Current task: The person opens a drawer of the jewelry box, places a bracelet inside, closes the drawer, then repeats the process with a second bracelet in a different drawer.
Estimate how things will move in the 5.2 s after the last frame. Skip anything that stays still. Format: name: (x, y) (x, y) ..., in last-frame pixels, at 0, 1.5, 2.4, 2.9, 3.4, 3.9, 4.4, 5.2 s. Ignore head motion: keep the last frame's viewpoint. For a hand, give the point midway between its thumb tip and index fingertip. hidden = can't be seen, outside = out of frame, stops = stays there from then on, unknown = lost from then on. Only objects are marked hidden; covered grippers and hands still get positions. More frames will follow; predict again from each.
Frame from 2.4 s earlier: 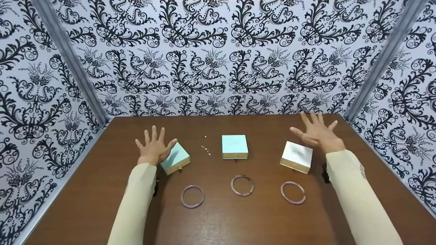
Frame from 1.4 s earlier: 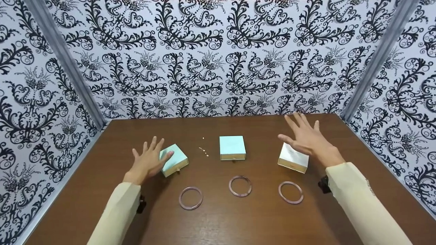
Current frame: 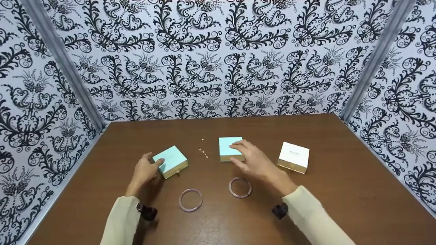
right hand: (231, 155) (189, 169) (179, 174) (177, 175) (178, 174) (178, 175) (180, 177) (182, 180)

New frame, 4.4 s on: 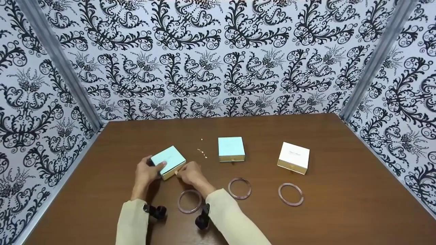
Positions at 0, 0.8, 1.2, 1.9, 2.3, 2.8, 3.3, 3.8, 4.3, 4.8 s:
right hand: (179, 177) (181, 181) (182, 183) (185, 186) (186, 188) (188, 190) (192, 191) (196, 196) stops

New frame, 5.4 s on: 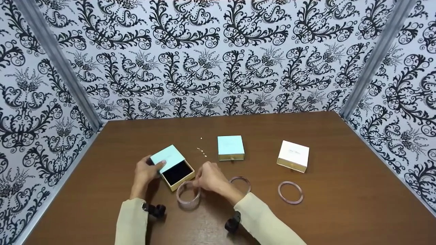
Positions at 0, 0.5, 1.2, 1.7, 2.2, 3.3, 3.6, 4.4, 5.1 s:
translucent purple bangle bracelet: (189, 193) (183, 184) (181, 175) (179, 173) (178, 172) stops
right hand: (196, 186) (192, 179) (190, 172) (187, 169) (189, 167) (186, 169) (185, 167) (190, 178) (184, 186)

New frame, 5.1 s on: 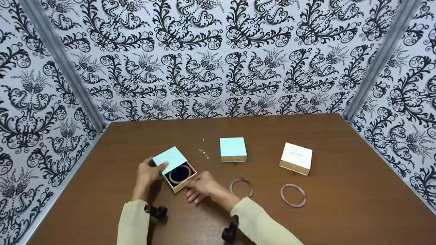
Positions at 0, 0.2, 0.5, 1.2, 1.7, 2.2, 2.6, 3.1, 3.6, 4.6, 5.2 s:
right hand: (186, 188) (186, 189) (187, 189) (185, 185) (183, 183) (181, 180) (181, 179) (180, 178) (179, 176) (180, 177) (184, 176)

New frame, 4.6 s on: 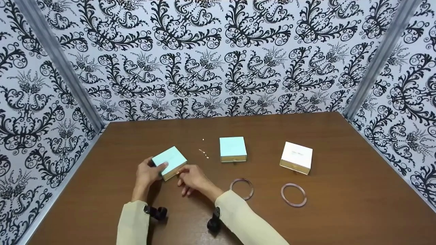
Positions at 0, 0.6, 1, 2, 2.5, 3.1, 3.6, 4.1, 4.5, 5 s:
left hand: (162, 163) (160, 162) (164, 158) (213, 151) (219, 147) (225, 145) (227, 147) stops
right hand: (179, 177) (184, 176) (190, 176) (227, 167) (235, 165) (234, 165) (234, 165) (234, 168) (236, 171) (236, 171)

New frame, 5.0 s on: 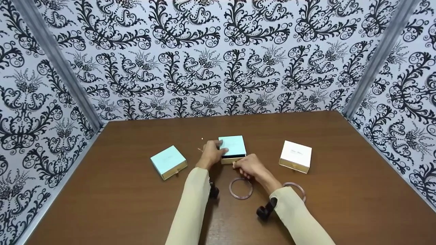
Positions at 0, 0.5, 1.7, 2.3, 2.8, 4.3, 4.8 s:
right hand: (236, 170) (236, 172) (237, 176) (238, 179) (239, 181) (246, 185) (249, 187)

